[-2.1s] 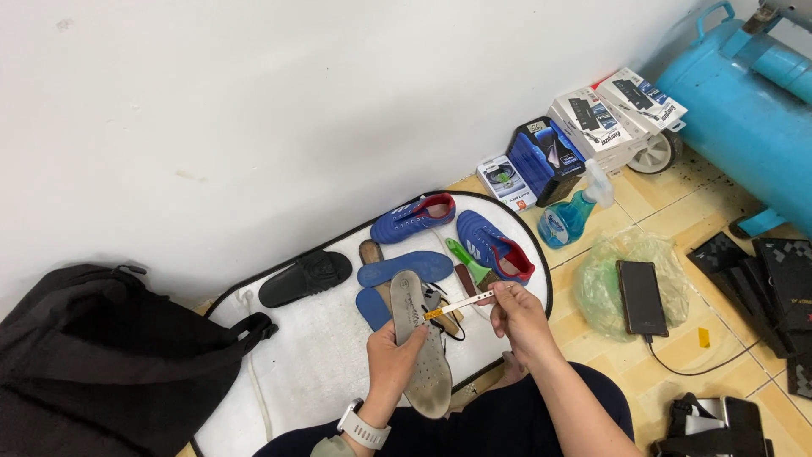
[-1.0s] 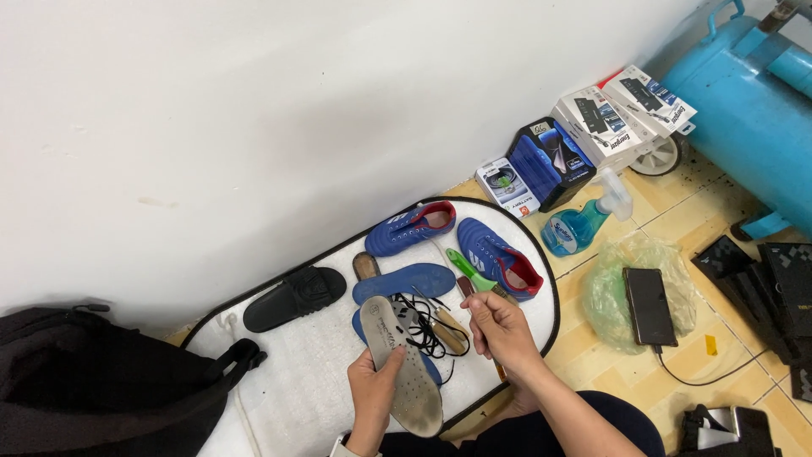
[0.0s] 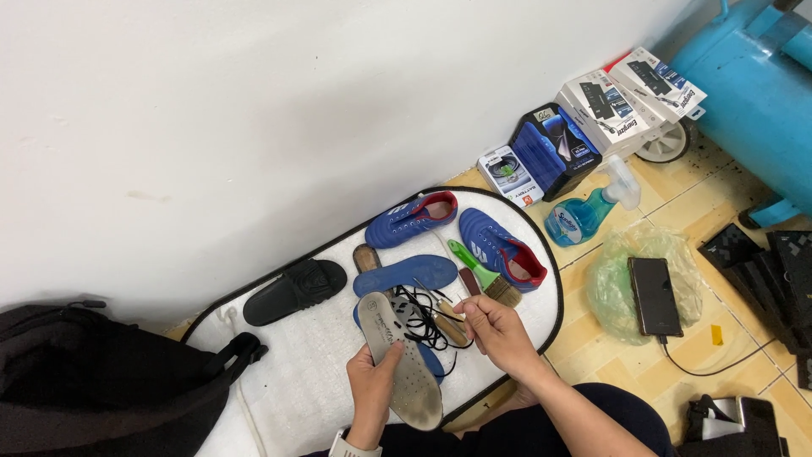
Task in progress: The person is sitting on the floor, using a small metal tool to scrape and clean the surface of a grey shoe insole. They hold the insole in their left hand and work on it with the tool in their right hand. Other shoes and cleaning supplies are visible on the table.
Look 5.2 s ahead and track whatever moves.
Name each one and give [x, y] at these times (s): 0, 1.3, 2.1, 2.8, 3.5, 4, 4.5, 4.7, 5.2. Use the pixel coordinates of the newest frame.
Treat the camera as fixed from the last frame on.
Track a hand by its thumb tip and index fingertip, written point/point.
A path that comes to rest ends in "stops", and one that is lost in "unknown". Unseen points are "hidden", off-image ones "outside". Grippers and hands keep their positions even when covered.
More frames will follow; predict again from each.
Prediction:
metal tweezers: [462, 321] [457, 319] [456, 318] [442, 328] [422, 344] [413, 349] [406, 340] stops
right hand: [468, 306]/[452, 314] [465, 308]/[451, 317] [462, 309]/[448, 318] [449, 337]/[431, 316] [427, 352]/[419, 342] [421, 364]/[415, 343] [427, 369]/[427, 341] [421, 364]/[425, 346] [422, 367]/[420, 342]

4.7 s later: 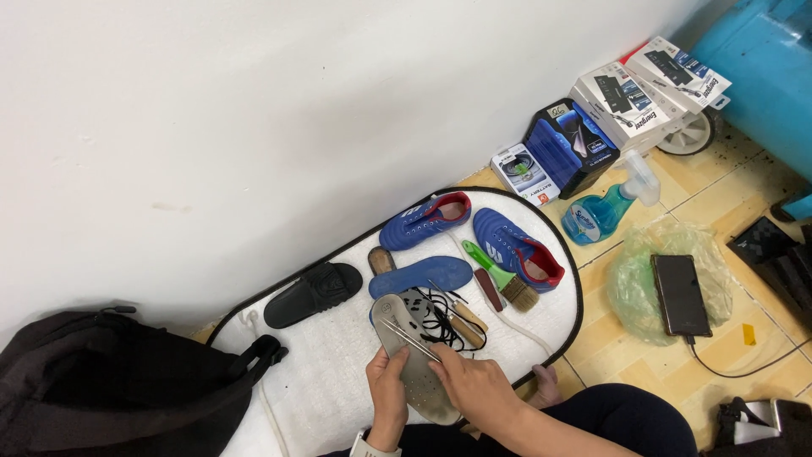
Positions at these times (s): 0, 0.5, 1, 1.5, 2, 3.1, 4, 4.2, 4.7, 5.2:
grey perforated insole: [414, 359] [410, 359] [410, 358] [415, 360] [420, 371] [423, 326] [409, 343] stops
metal tweezers: [417, 343] [417, 345] [419, 348] [452, 331] [444, 348] [459, 324] [457, 337] [456, 345] [456, 348] [454, 351]
left hand: [402, 353]/[413, 346] [400, 353]/[409, 340] [397, 352]/[406, 339] [402, 351]/[410, 339] [395, 348]/[414, 346] [443, 359]/[439, 358] [423, 354]/[423, 348] [421, 356]/[422, 354] [421, 357]/[423, 358] [425, 361]/[434, 352]
right hand: [436, 364]/[439, 346] [436, 367]/[434, 342] [439, 368]/[437, 332] [467, 349]/[438, 322] [447, 358]/[432, 348] [443, 341]/[453, 341] [467, 340]/[464, 347] [464, 349]/[461, 355] [460, 351]/[463, 358] [459, 354]/[461, 359]

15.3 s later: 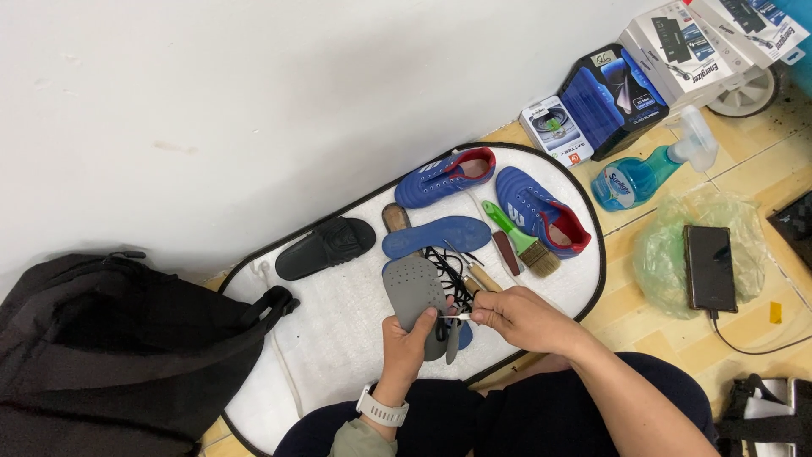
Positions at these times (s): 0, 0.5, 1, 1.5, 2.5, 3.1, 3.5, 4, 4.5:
metal tweezers: [464, 316] [468, 315] [467, 314] [466, 321] [468, 315] [464, 325] [469, 316] [472, 299] [467, 309]
right hand: [471, 315]/[486, 327] [473, 315]/[488, 328] [471, 314]/[488, 328] [473, 319]/[487, 330] [473, 314]/[490, 328] [471, 323]/[486, 334] [475, 316]/[490, 329] [487, 305]/[488, 300] [476, 314]/[483, 309]

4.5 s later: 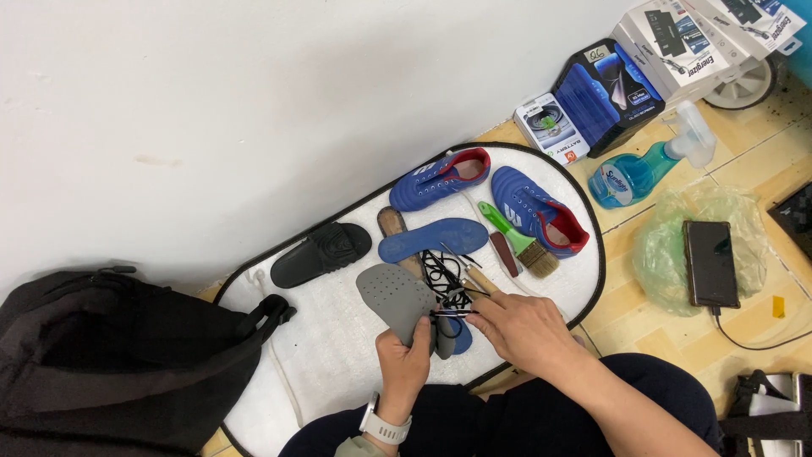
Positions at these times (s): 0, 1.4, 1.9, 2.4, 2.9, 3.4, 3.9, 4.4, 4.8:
metal tweezers: [463, 312] [472, 307] [471, 302] [472, 304] [466, 306] [468, 317] [466, 335] [463, 319] [461, 321]
left hand: [426, 321]/[437, 313] [417, 319]/[428, 304] [431, 323]/[443, 302] [432, 328]/[440, 317] [433, 328]/[438, 331] [431, 326]/[439, 335] [417, 320]/[428, 308] [423, 328]/[430, 318] [426, 328]/[433, 331]
right hand: [473, 318]/[480, 312] [481, 316]/[489, 318] [484, 306]/[495, 310] [477, 313]/[499, 321] [473, 312]/[493, 317] [477, 314]/[495, 319] [480, 332]/[500, 336] [471, 318]/[489, 322] [471, 320]/[487, 321]

